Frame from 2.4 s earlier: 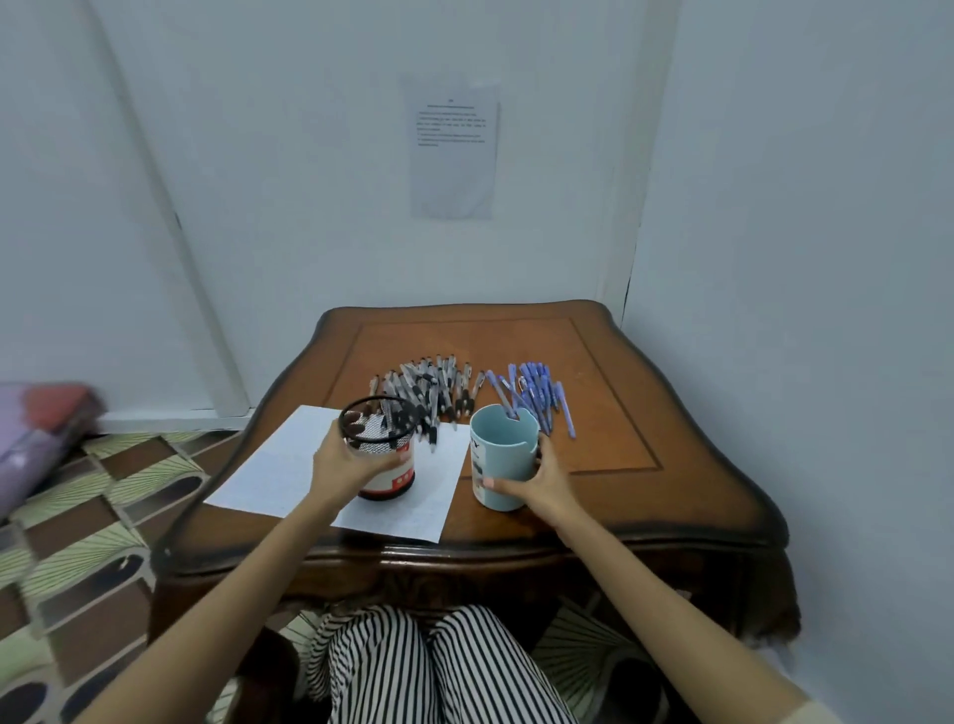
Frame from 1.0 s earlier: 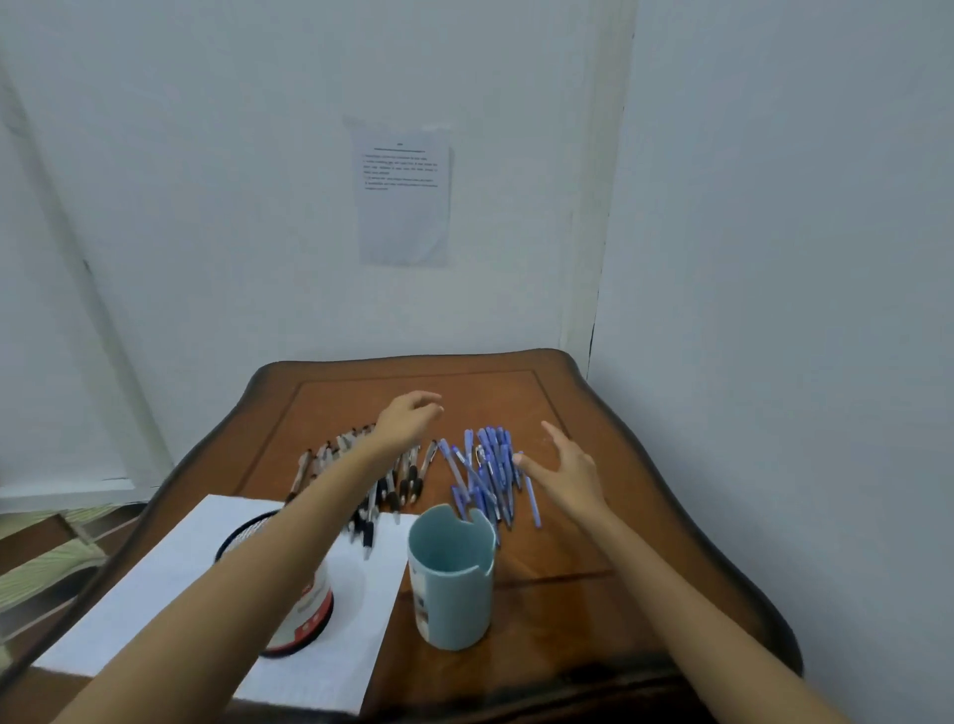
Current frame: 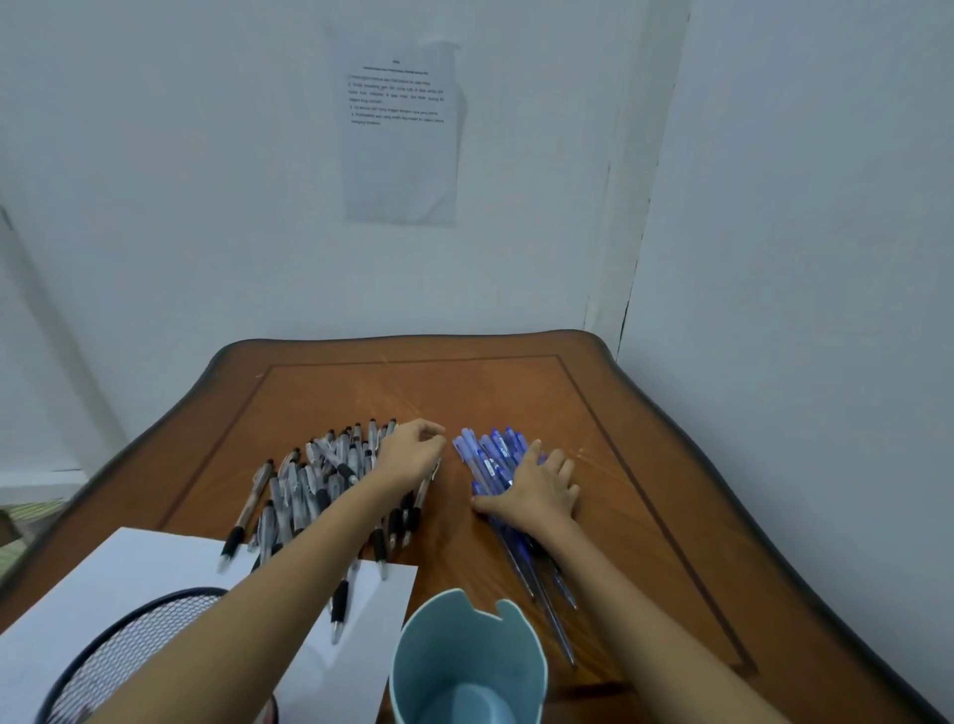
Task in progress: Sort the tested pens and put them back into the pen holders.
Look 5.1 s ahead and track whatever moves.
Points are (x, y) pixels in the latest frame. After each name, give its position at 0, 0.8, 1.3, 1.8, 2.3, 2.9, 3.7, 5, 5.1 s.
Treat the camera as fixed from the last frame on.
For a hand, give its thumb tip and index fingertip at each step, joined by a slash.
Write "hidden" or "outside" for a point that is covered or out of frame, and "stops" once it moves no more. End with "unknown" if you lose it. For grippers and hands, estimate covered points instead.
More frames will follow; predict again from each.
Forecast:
bunch of blue pens: (507, 485) (510, 465) (537, 466) (554, 475) (580, 505) (552, 546) (524, 533) (642, 509) (640, 520)
left hand: (438, 433)/(441, 429) (440, 436)/(447, 436) (436, 474)/(421, 447) (425, 472)/(383, 433) (426, 477)/(395, 435) (406, 480)/(374, 447) stops
right hand: (468, 494)/(540, 434) (501, 481)/(523, 453) (503, 462)/(530, 450) (534, 490)/(545, 472) (574, 532)/(575, 507) (524, 566)/(531, 482) (472, 545)/(521, 467) (616, 538)/(620, 500) (616, 556)/(620, 510)

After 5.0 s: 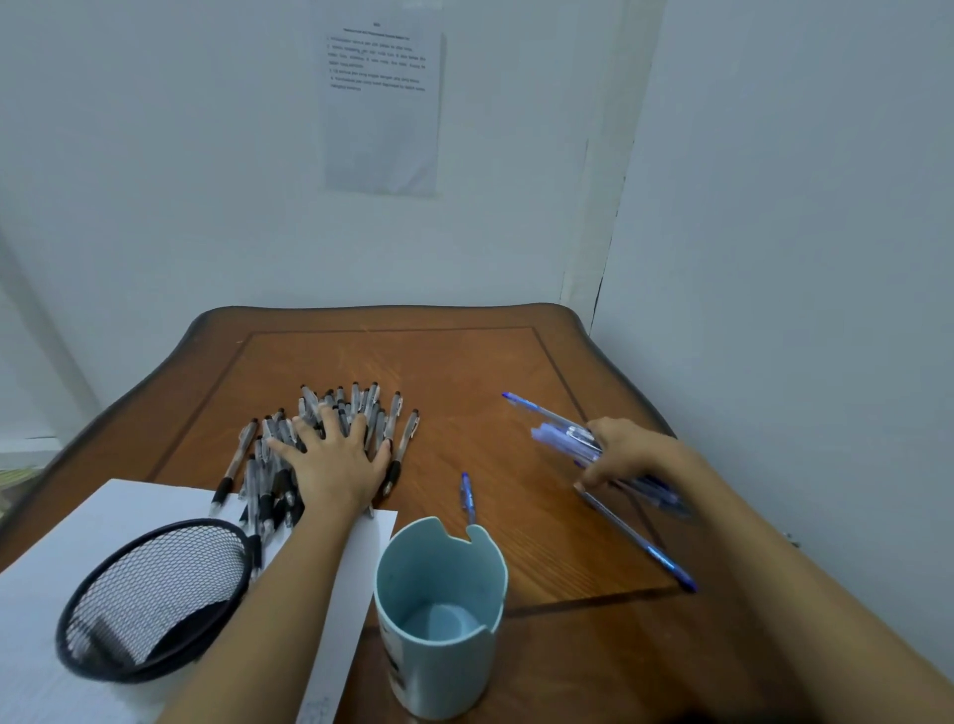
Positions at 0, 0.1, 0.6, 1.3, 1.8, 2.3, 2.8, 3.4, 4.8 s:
bunch of blue pens: (601, 460) (599, 469) (518, 434) (520, 457) (495, 480) (444, 473) (512, 510) (519, 268) (501, 403)
left hand: (386, 436)/(355, 407) (385, 436)/(354, 407) (385, 436)/(355, 405) (385, 435)/(355, 407) (384, 435)/(355, 407) (384, 436)/(354, 406) (386, 421)/(359, 377) (45, 511)/(82, 480) (100, 641)/(100, 596)
right hand: (578, 486)/(583, 453) (577, 502)/(582, 462) (480, 425)/(496, 402) (480, 470)/(490, 438) (459, 496)/(479, 465) (411, 499)/(440, 464) (477, 532)/(500, 488) (442, 269)/(501, 224) (441, 407)/(495, 357)

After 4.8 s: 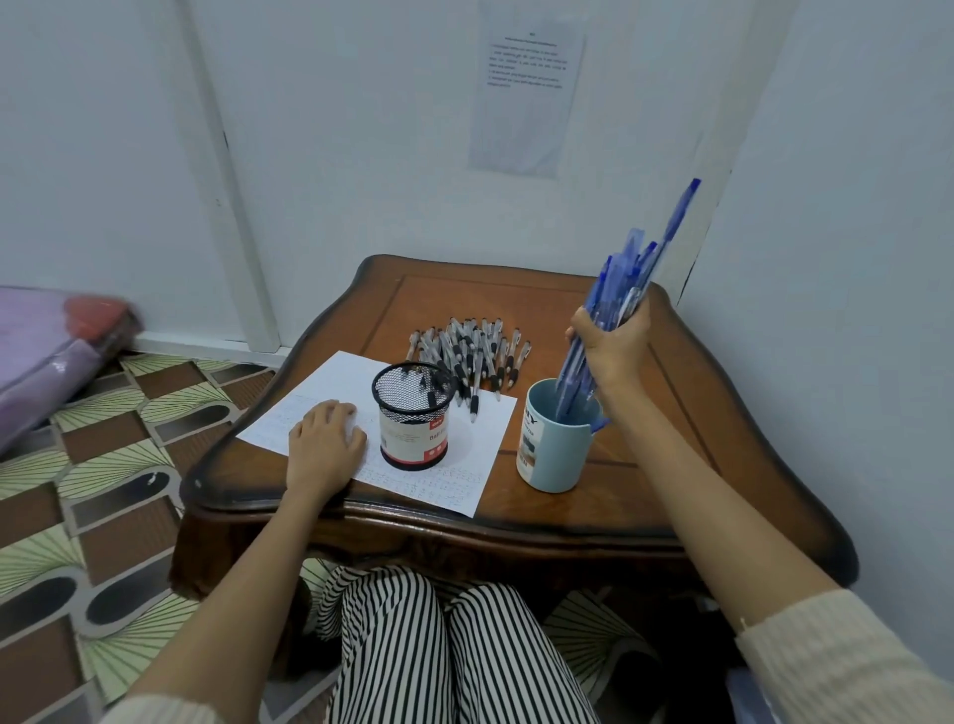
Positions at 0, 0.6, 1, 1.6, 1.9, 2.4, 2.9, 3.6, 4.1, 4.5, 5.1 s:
light blue pen holder: (556, 439) (556, 439) (556, 439) (556, 439) (556, 439) (556, 439) (556, 439) (553, 443) (601, 421) (618, 414) (614, 410)
bunch of blue pens: (611, 316) (578, 358) (570, 388) (571, 394) (570, 392) (569, 391) (555, 389) (566, 392) (622, 376) (638, 368) (639, 368)
left hand: (357, 425)/(350, 406) (358, 427)/(350, 405) (357, 426)/(351, 405) (357, 425)/(351, 404) (357, 425)/(351, 404) (358, 424)/(350, 404) (358, 424)/(350, 405) (358, 425)/(350, 406) (356, 424)/(350, 403) (358, 422)/(351, 401) (377, 367)/(369, 362)
right hand: (575, 313)/(611, 289) (540, 336)/(560, 320) (577, 292)/(565, 325) (581, 302)/(573, 297) (594, 291)/(577, 307) (562, 429)/(570, 346) (539, 371)/(538, 360) (519, 460)/(568, 407) (568, 430)/(620, 398) (582, 447)/(650, 429) (494, 364)/(518, 342)

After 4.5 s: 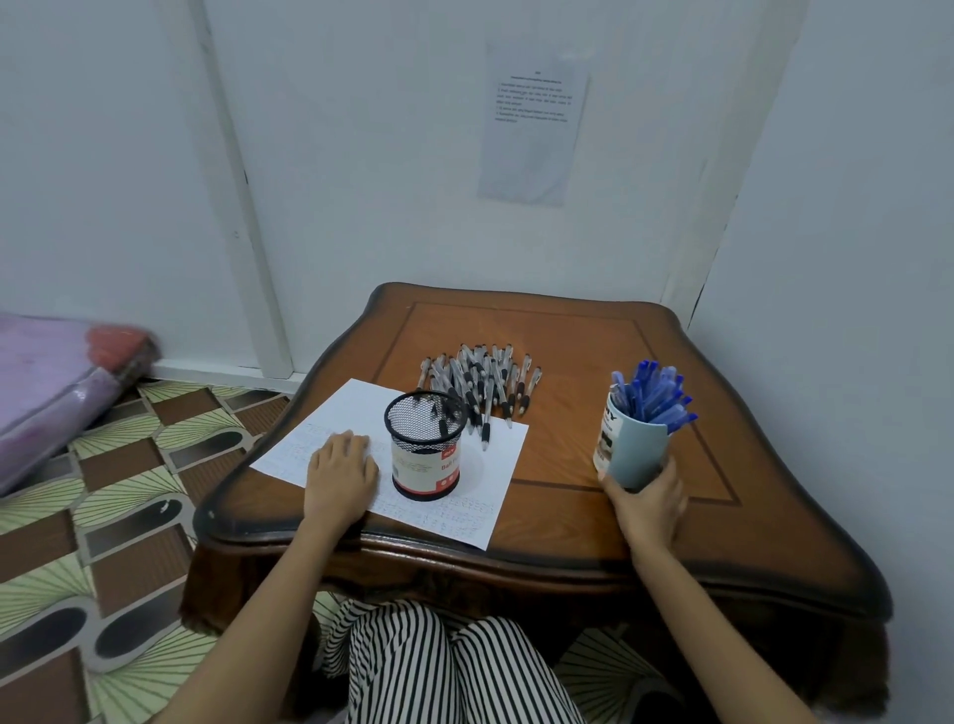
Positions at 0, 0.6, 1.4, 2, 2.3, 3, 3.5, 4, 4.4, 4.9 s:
bunch of black pens: (453, 379) (453, 379) (454, 375) (436, 368) (417, 361) (398, 243) (374, 308) (394, 334) (404, 338) (407, 342)
bunch of black pens: (502, 382) (502, 382) (499, 379) (491, 377) (500, 373) (495, 248) (472, 291) (462, 302) (461, 299) (460, 329)
left hand: (370, 451)/(363, 430) (389, 395)/(381, 390) (478, 390)/(424, 349) (455, 378)/(434, 370) (439, 367)/(423, 362) (420, 247)/(407, 224) (401, 316)/(378, 293) (422, 347)/(400, 326) (429, 353)/(413, 320) (431, 353)/(411, 318)
right hand: (596, 476)/(665, 457) (506, 392)/(529, 369) (477, 381)/(530, 347) (463, 382)/(495, 379) (479, 375)/(498, 372) (473, 253)/(492, 240) (444, 301)/(473, 275) (434, 309)/(453, 295) (433, 305)/(441, 307) (435, 337)/(447, 316)

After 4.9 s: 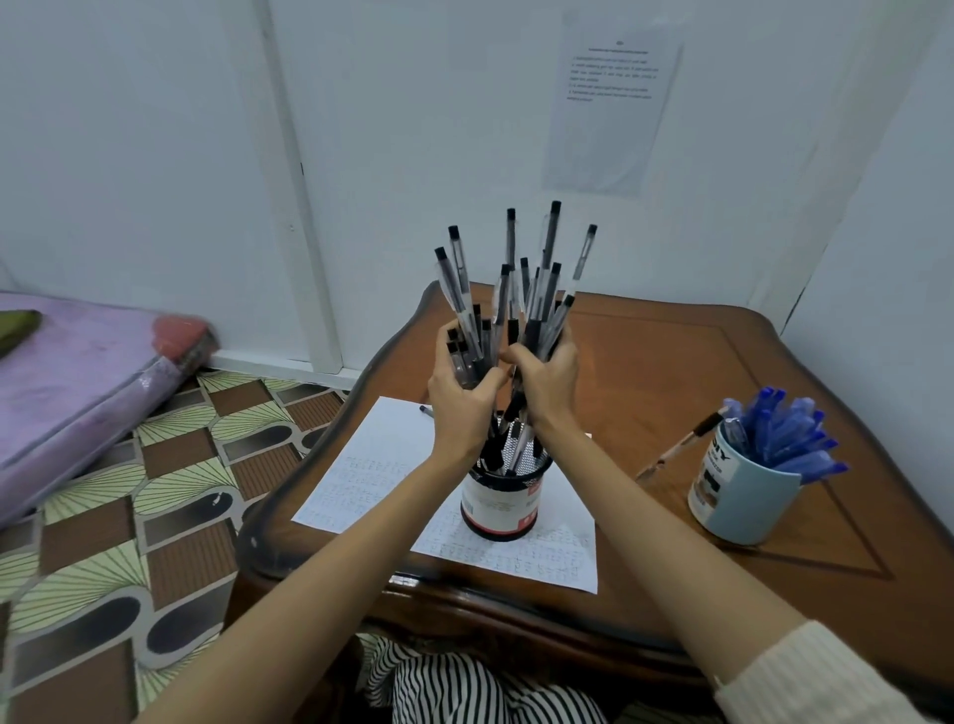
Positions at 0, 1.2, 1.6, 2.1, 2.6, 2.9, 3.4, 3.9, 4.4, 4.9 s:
bunch of black pens: (477, 358) (487, 385) (488, 386) (489, 385) (492, 393) (491, 394) (491, 398) (495, 402) stops
bunch of black pens: (535, 340) (531, 378) (531, 379) (534, 387) (536, 390) (534, 391) (536, 394) (542, 399) (539, 401) (539, 410)
clear pen with black grip: hidden (607, 333) (617, 345) (622, 356) (627, 354) (628, 351) (637, 346) (656, 344) (653, 354) (679, 347)
left hand: (502, 369)/(480, 328) (451, 319)/(473, 318) (468, 312)/(483, 312) (448, 306)/(456, 297) (448, 310)/(471, 293) (443, 309)/(478, 295) (448, 309)/(478, 296) (463, 308)/(497, 305) (476, 308)/(506, 337) (492, 321)/(517, 331)
right hand: (506, 349)/(521, 326) (499, 370)/(501, 374) (501, 372)/(504, 378) (503, 383)/(501, 385) (503, 381)/(491, 395) (501, 380)/(491, 390) (503, 373)/(503, 329) (542, 319)/(539, 323) (539, 311)/(537, 342) (565, 318)/(552, 305)

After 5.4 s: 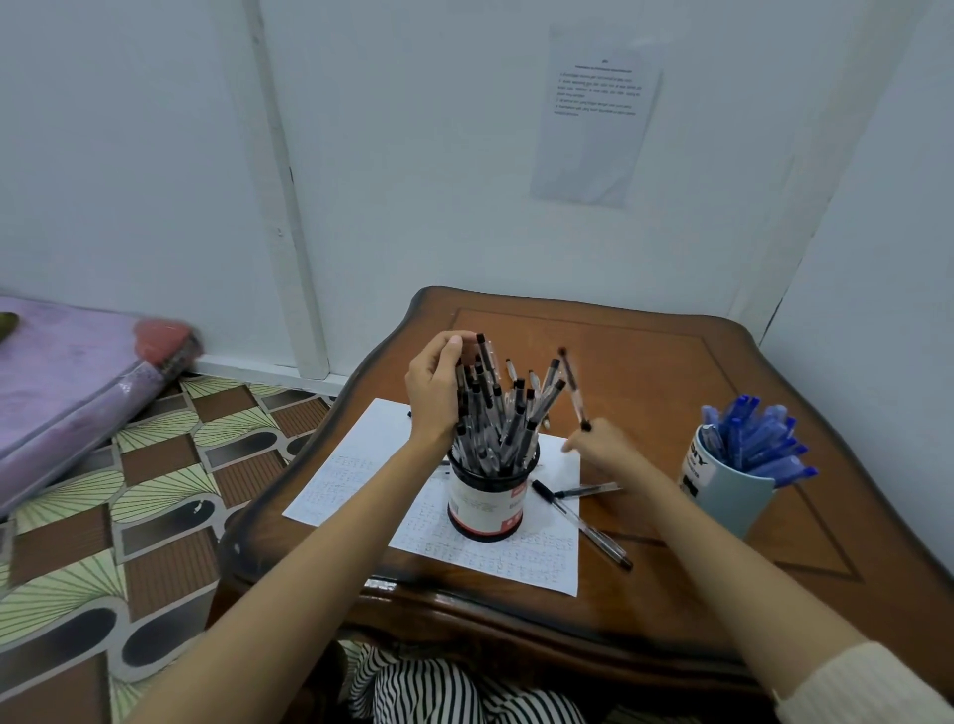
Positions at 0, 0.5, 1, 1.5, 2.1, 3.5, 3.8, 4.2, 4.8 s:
clear pen with black grip: (575, 396) (584, 433) (578, 449) stops
clear pen with black grip: hidden (418, 474) (427, 465) (433, 457) (418, 456) (404, 444) (384, 449) (392, 430) (402, 429)
left hand: (456, 340)/(484, 341) (425, 403)/(443, 396) (439, 453)/(443, 449) (437, 444)/(432, 449) (432, 452)/(425, 440) (415, 409)/(403, 392) (408, 431)/(399, 395) (390, 429)/(381, 407) (394, 438)/(401, 408)
right hand: (565, 450)/(573, 453) (595, 450)/(595, 453) (576, 459)/(585, 443) (583, 459)/(591, 442) (589, 457)/(594, 442) (586, 458)/(591, 440) (587, 458)/(591, 439) (583, 461)/(584, 435) (536, 504)/(552, 463)

